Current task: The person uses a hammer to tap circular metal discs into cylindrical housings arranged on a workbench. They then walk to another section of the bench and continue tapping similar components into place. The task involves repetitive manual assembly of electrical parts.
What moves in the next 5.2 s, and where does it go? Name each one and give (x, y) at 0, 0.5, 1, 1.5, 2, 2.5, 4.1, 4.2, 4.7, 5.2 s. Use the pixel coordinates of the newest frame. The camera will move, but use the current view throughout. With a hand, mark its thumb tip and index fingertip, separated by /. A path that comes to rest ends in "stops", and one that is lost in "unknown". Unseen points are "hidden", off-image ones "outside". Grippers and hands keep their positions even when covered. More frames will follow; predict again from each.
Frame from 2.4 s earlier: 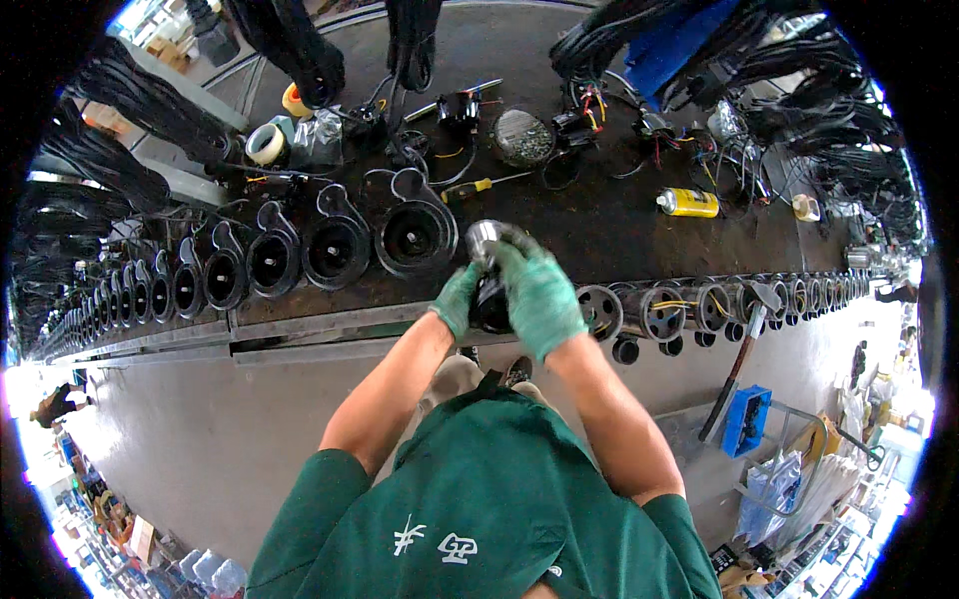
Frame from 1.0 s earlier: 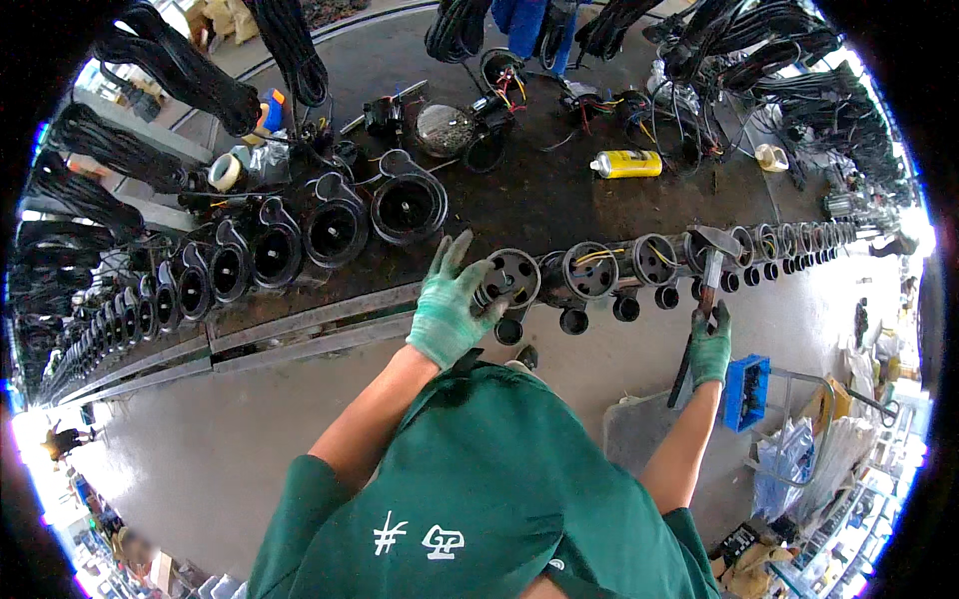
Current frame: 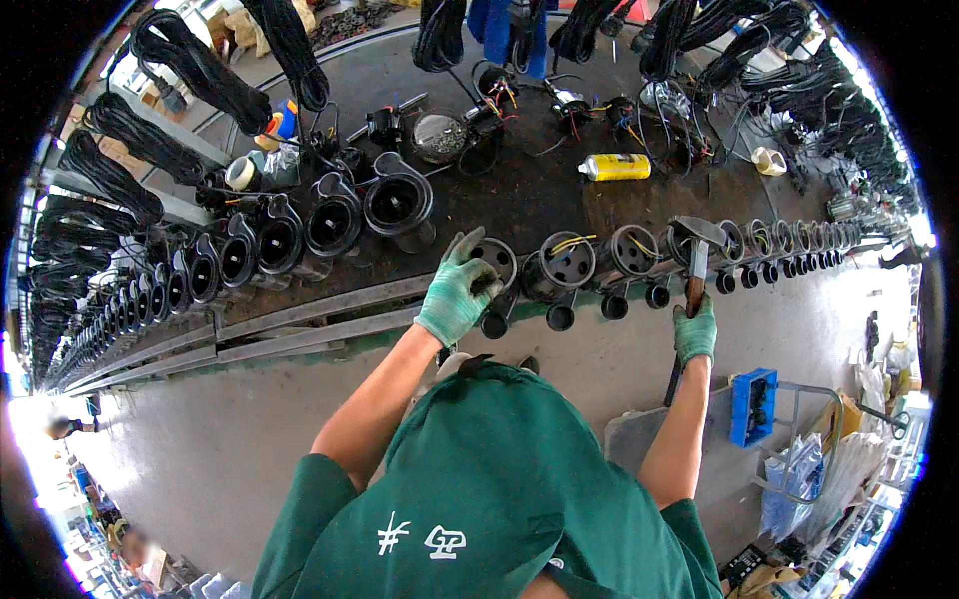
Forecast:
hammer with brown and black handle: (695, 279) (695, 283) (660, 298) (587, 298) (561, 293) (545, 292) (526, 286) (528, 295) (702, 268) (736, 269)
left hand: (495, 291)/(491, 274) (499, 285)/(495, 250) (497, 279)/(503, 271) (495, 294)/(496, 283) (506, 288)/(501, 279) (487, 306)/(493, 295) (484, 308)/(489, 294) (484, 315)/(493, 297) (482, 299)/(481, 288) (479, 304)/(435, 260)
right hand: (677, 307)/(699, 288) (674, 321)/(693, 303) (640, 342)/(655, 317) (581, 345)/(577, 321) (558, 332)/(559, 323) (552, 332)/(566, 312) (546, 322)/(559, 304) (549, 330)/(562, 315) (691, 292)/(707, 286) (723, 283)/(731, 270)

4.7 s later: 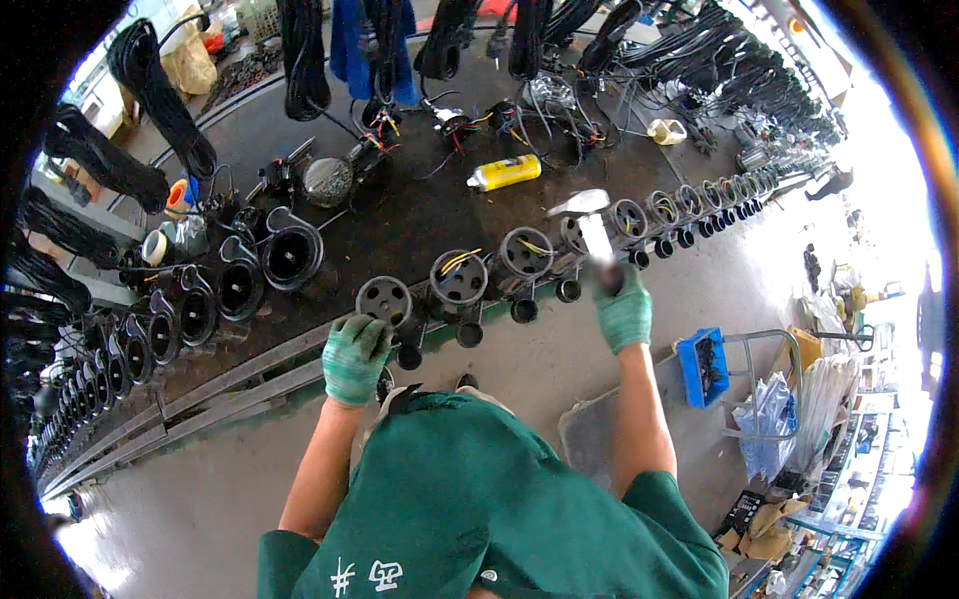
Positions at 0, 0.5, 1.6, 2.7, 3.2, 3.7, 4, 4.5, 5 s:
hammer with brown and black handle: (602, 255) (641, 246) (612, 229) (612, 229) (645, 247) (554, 304) (538, 296) (541, 283) (545, 281)
steel pump housing with black base: (387, 307) (385, 310) (361, 258) (360, 228) stops
left hand: (387, 333)/(383, 324) (389, 339)/(336, 305) (377, 264)/(377, 268) (372, 242)/(373, 238) (454, 283)/(450, 244) (428, 251)/(435, 243) (429, 248)/(433, 240) (430, 245)/(443, 241) (431, 247)/(443, 247)
right hand: (598, 280)/(614, 270) (631, 263)/(638, 248) (392, 298)/(361, 274) (448, 194)/(445, 160) (632, 270)/(653, 246) (553, 328)/(557, 321) (527, 323)/(541, 305) (525, 307)/(539, 288) (525, 302)/(538, 285)

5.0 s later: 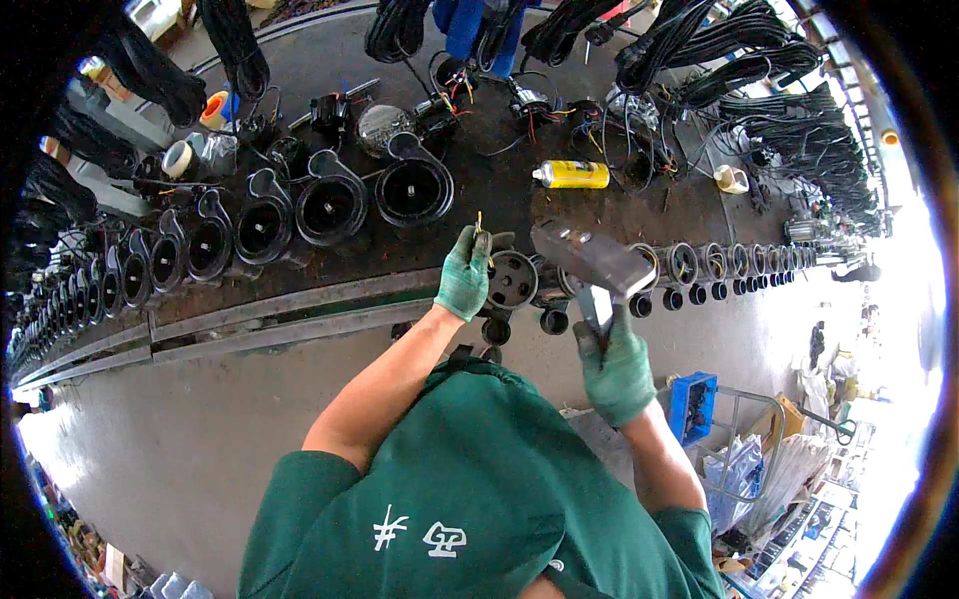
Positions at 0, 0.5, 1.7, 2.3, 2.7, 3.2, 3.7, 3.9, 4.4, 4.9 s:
hammer with brown and black handle: (599, 311) (586, 312) (705, 282) (721, 297) stops
steel pump housing with black base and yellow wires: (506, 282) (503, 282) (447, 278) (464, 241) (475, 233) (465, 200) (469, 198) (465, 196) (442, 169) hidden
left hand: (485, 235)/(495, 236) (481, 236)/(492, 235) (480, 302)/(443, 258) (486, 244)/(456, 213) (495, 226)/(461, 210) (482, 211)/(471, 195) (465, 206)/(486, 206) (466, 199)/(492, 201) (430, 212)/(426, 209) (635, 242)/(620, 208)
right hand: (574, 327)/(590, 312) (567, 328)/(586, 306) (698, 296)/(711, 292) (489, 323)/(482, 304) (501, 302)/(488, 274) (485, 183)/(475, 153) (486, 195)/(489, 165) (502, 212)/(512, 177) (688, 331)/(691, 308) (689, 424)/(686, 416)

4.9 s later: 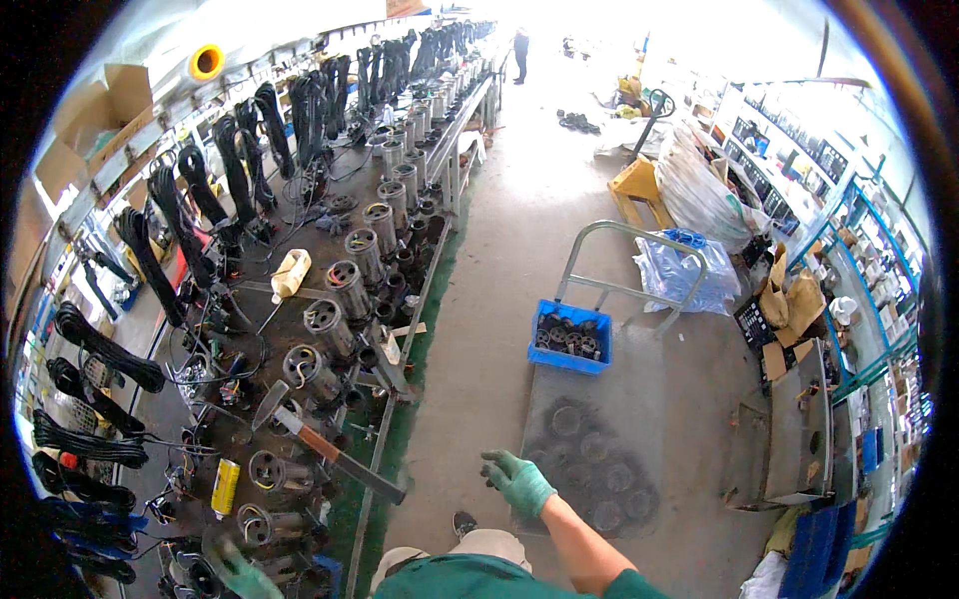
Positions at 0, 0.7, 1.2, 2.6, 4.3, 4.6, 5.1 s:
left hand: (219, 542)/(205, 531) (482, 349)/(482, 338) (446, 424)/(439, 433) (427, 356)/(421, 357) (484, 189)/(480, 196) (498, 138)/(495, 140) (494, 169)/(490, 175)
right hand: (490, 466)/(486, 457) (570, 571)/(566, 573) (606, 498)/(607, 507) (564, 479)/(567, 487) (591, 227)/(590, 233) (583, 208)/(582, 213) (591, 166)/(591, 170)

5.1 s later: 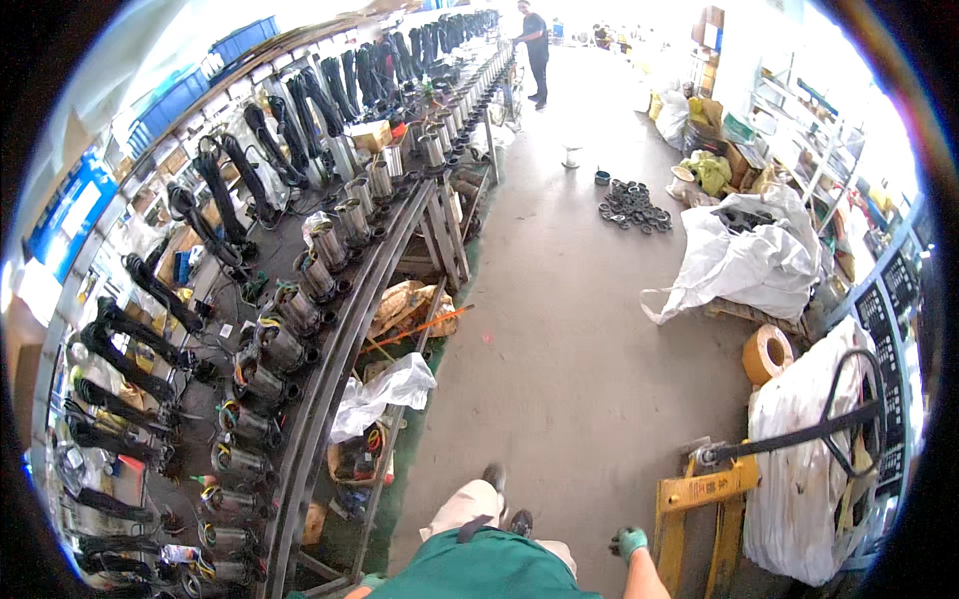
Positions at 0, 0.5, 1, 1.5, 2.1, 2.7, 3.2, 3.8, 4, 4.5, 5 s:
left hand: (394, 571)/(393, 568) (447, 395)/(448, 397) (442, 356)/(446, 361) (484, 323)/(483, 331) (491, 183)/(489, 188) (561, 219)/(562, 222) (521, 171)/(520, 176) (510, 122)/(507, 128) (512, 118)/(512, 123) (533, 107)/(533, 112) (541, 86)/(540, 89)
right hand: (617, 531)/(616, 528) (634, 443)/(632, 445) (620, 365)/(618, 370) (617, 236)/(616, 240) (624, 224)/(624, 228) (590, 144)/(590, 146) (585, 121)/(584, 124) (597, 142)/(597, 146) (595, 121)/(595, 124) (606, 112)/(607, 115) (607, 105)/(606, 109)

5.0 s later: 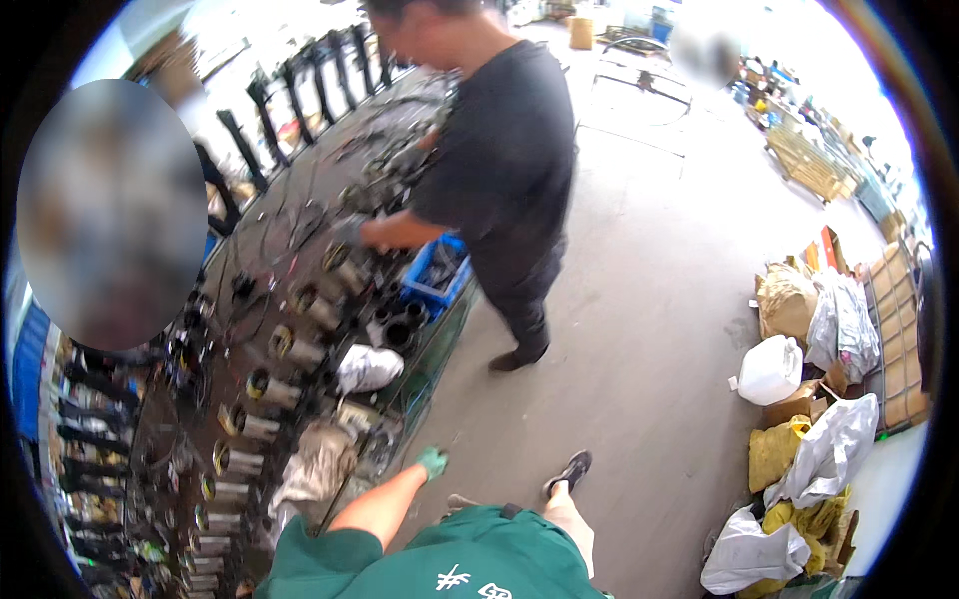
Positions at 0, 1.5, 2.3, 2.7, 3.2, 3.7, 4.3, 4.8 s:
left hand: (443, 461)/(444, 457) (604, 258)/(598, 266) (554, 157)/(551, 158) (611, 171)/(609, 177) (548, 72)/(535, 67) (537, 73)/(525, 67) (546, 82)/(538, 78) (507, 99)/(489, 94)
right hand: (597, 585)/(590, 585) (682, 198)/(679, 200) (602, 101)/(601, 103) (548, 51)/(543, 48) (543, 66)/(531, 56) (536, 54)/(527, 48) (520, 85)/(501, 79) (518, 79)/(504, 76)

